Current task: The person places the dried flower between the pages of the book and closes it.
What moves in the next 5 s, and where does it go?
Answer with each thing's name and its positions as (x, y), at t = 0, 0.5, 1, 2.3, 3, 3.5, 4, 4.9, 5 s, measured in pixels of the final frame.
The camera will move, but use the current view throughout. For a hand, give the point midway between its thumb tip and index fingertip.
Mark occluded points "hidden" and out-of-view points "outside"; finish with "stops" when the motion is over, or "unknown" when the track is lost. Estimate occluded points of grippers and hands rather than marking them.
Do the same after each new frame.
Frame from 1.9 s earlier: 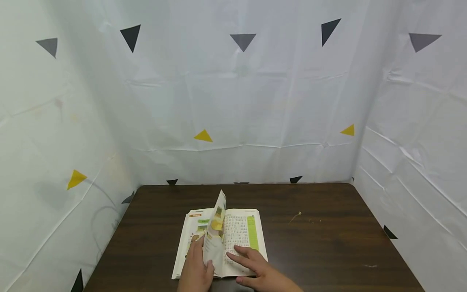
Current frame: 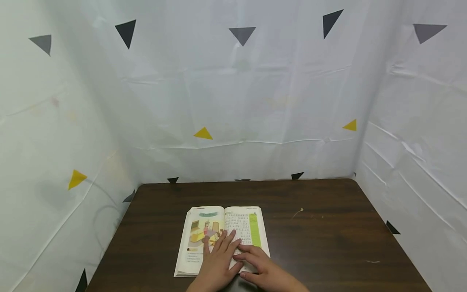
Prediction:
thin-stemmed dried flower: (298, 213) (298, 213) (298, 213) (300, 220) (290, 225) (294, 221) (298, 216) (273, 218) (263, 222)
right hand: (239, 260) (257, 247) (285, 229) (295, 226) (299, 228) (300, 225) (304, 219) (277, 222) (269, 224)

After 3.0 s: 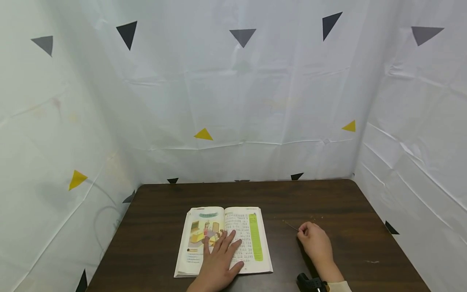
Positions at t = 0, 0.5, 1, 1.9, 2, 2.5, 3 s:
thin-stemmed dried flower: (290, 225) (294, 221) (298, 216) (273, 218) (263, 222) (239, 228) (231, 238)
right hand: (299, 228) (300, 226) (304, 219) (276, 223) (269, 224) (243, 232) (234, 237)

